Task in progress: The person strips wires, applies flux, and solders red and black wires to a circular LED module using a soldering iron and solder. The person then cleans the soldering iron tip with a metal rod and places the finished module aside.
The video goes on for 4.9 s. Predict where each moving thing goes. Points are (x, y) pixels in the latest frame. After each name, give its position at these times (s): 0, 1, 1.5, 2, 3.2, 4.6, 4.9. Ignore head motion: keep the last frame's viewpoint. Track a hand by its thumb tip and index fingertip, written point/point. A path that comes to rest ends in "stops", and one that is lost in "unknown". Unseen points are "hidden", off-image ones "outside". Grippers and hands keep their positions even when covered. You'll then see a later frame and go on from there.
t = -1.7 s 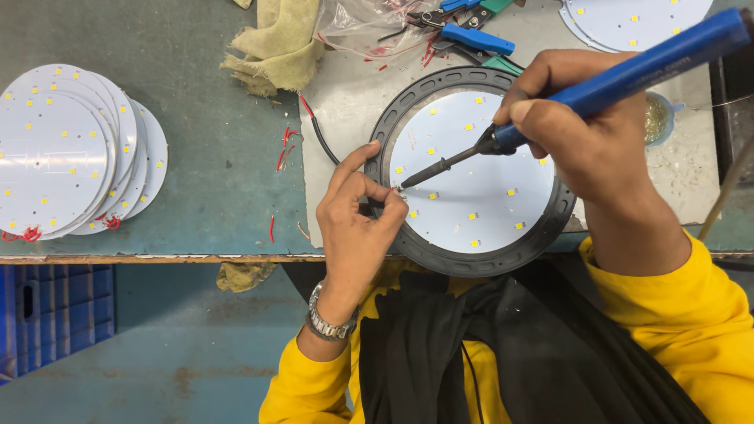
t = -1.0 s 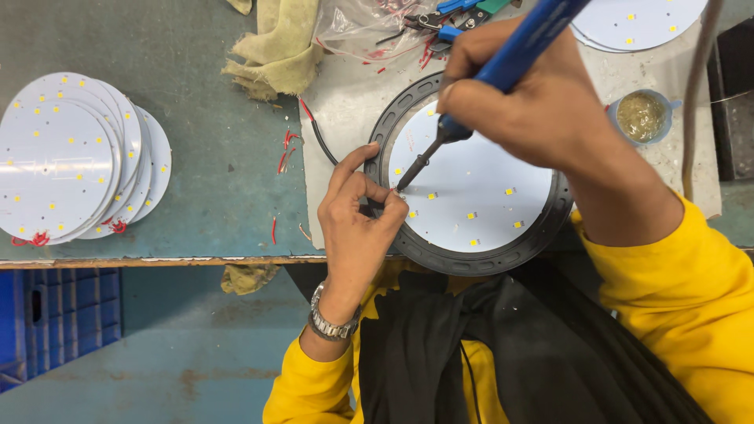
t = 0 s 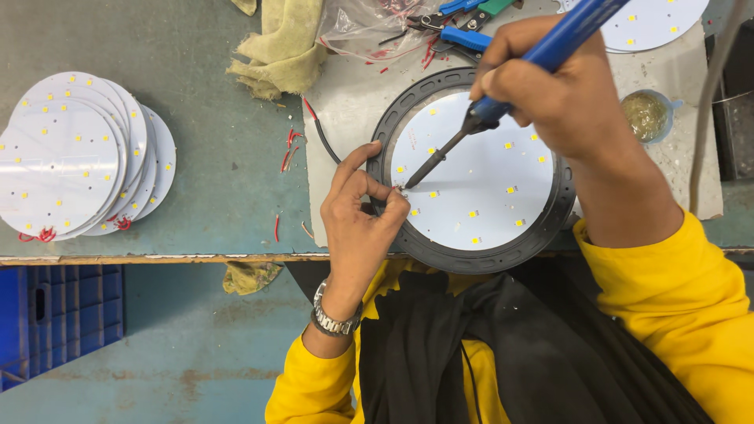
blue-handled soldering iron: (524, 73) (562, 146) (561, 192) (569, 190) (571, 161) (658, 154) (749, 132)
left hand: (395, 195)/(381, 199) (393, 195)/(385, 193) (393, 196)/(386, 195) (392, 196)/(385, 195) (382, 196)/(377, 195) (381, 215)/(383, 202) (381, 217)/(377, 206)
right hand: (501, 81)/(489, 90) (541, 139)/(528, 150) (532, 185)/(524, 176) (538, 176)/(529, 172) (574, 147)/(558, 156) (670, 189)/(675, 151) (657, 161)/(723, 131)

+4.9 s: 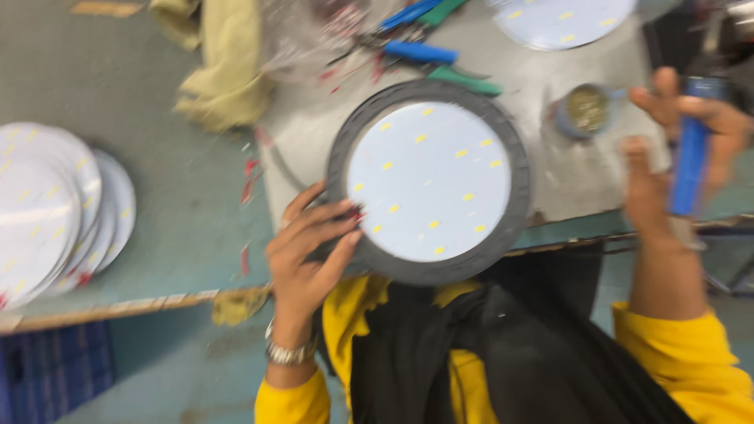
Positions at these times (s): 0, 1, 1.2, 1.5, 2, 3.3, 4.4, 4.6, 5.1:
blue-handled soldering iron: (701, 106) (630, 91) (495, 123) (448, 140) (459, 142) (447, 156) (459, 129) (450, 154) (434, 171)
small blue cup of flux: (583, 111) (516, 143) (406, 195) (365, 216) (369, 219) (362, 222) (373, 206) (372, 215) (375, 228)
left hand: (355, 233)/(349, 222) (371, 228)/(361, 219) (373, 222)/(365, 216) (375, 225)/(369, 217) (379, 226)/(372, 218) (383, 228)/(373, 222) (377, 217)/(369, 214) (371, 209)/(368, 210) (369, 203)/(368, 203)
right hand: (619, 144)/(677, 107) (520, 181)/(609, 104) (441, 222)/(478, 158) (418, 236)/(435, 188) (423, 238)/(443, 196) (420, 239)/(427, 212) (427, 226)/(442, 188) (432, 232)/(433, 209) (436, 233)/(427, 230)

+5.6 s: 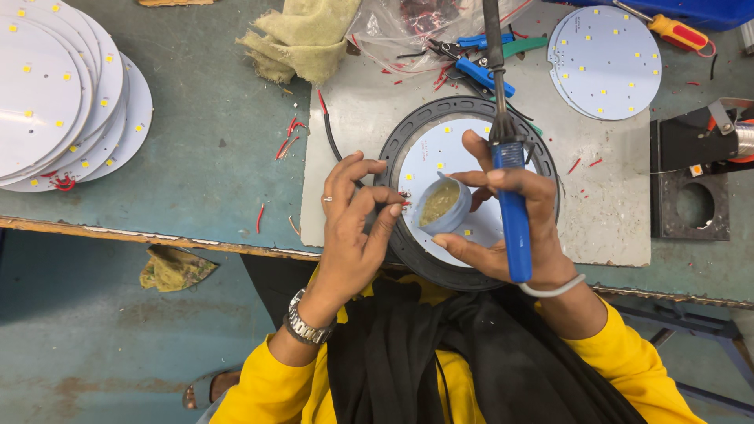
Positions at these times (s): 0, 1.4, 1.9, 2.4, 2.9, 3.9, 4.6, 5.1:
blue-handled soldering iron: (507, 141) (601, 135) (522, 137) (525, 140) (527, 140) (608, 133) (691, 177) (692, 181)
small blue cup of flux: (444, 205) (492, 201) (440, 205) (443, 205) (445, 206) (506, 183) (600, 183) (600, 183)
left hand: (400, 208)/(398, 203) (405, 219)/(397, 211) (403, 221)/(396, 213) (404, 219)/(395, 215) (406, 221)/(395, 216) (398, 218)/(390, 215) (388, 223)/(380, 217) (383, 218)/(377, 214)
right hand: (440, 242)/(497, 178) (492, 237)/(583, 179) (447, 246)/(508, 186) (450, 246)/(512, 187) (450, 244)/(512, 188) (502, 218)/(596, 169) (579, 205)/(664, 192) (583, 206)/(669, 190)

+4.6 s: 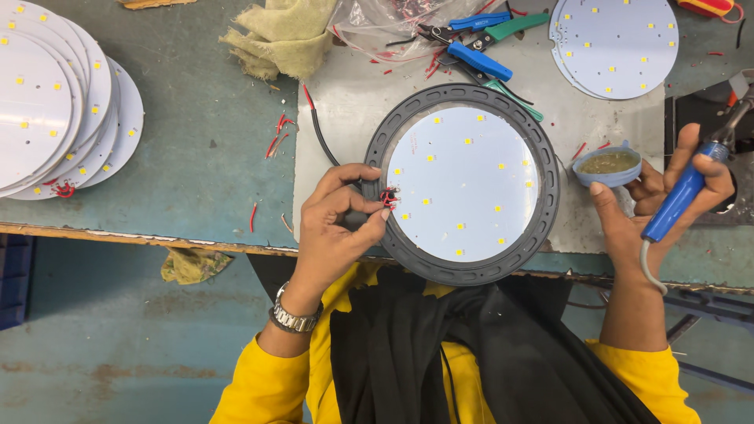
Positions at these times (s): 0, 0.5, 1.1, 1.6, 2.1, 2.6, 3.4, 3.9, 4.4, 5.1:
blue-handled soldering iron: (710, 157) (711, 160) (702, 165) (674, 189) (582, 227) (547, 226) (555, 210) (652, 213) (680, 232) (652, 293)
left hand: (384, 216)/(377, 210) (380, 211)/(373, 207) (385, 209)/(372, 206) (386, 208)/(372, 208) (387, 207)/(374, 208) (391, 204)/(377, 207) (389, 205)/(372, 209) (367, 213)/(356, 213) (349, 211)/(340, 213) (335, 215)/(324, 221)
right hand: (588, 190)/(680, 174) (593, 191)/(685, 171) (586, 199)/(674, 178) (597, 223)/(665, 205) (599, 257)/(589, 208) (544, 224)/(531, 217) (540, 200)/(530, 197) (674, 198)/(654, 200) (719, 232)/(696, 220) (658, 293)/(648, 277)

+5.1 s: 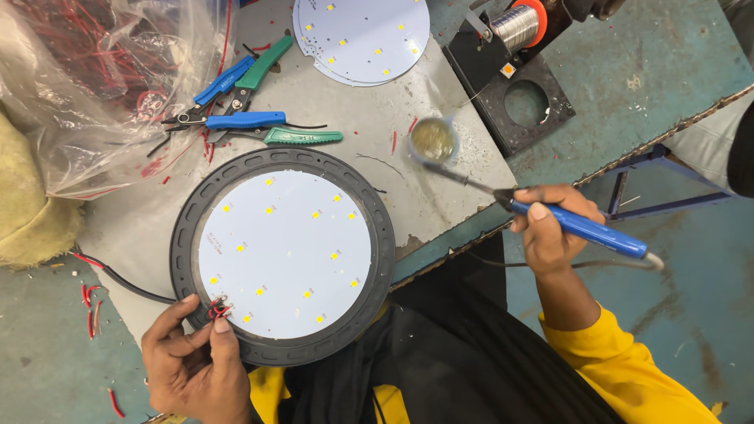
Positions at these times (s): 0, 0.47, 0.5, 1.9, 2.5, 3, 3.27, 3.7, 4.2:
blue-handled soldering iron: (536, 210) (532, 211) (532, 210) (516, 207) (545, 171) (533, 154) (491, 143) (414, 195) (414, 195)
left hand: (221, 317)/(214, 330) (221, 315)/(218, 328) (221, 315)/(218, 328) (226, 317)/(222, 329) (230, 314)/(221, 326) (245, 303)/(236, 309) (252, 288)/(242, 296) stops
right hand: (539, 208)/(527, 197) (532, 205)/(519, 195) (531, 206)/(519, 196) (515, 198)/(503, 190) (566, 160)/(543, 161) (558, 136)/(541, 141) (528, 126)/(489, 136) (430, 177)/(412, 189) (428, 178)/(411, 189)

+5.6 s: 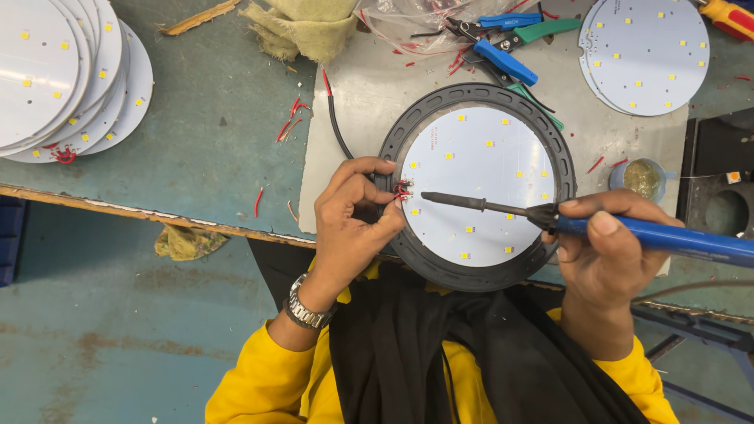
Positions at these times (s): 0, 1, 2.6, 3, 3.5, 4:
blue-handled soldering iron: (580, 223) (561, 225) hidden outside (581, 217) (552, 178)
left hand: (395, 206)/(382, 202) (398, 202)/(388, 201) (356, 207)/(352, 206) (344, 194)/(338, 186) (385, 192)/(378, 183) (392, 193)/(383, 189)
right hand: (608, 221)/(587, 214) (564, 214)/(538, 216) outside outside (616, 234)/(600, 207) (557, 164)/(539, 172)

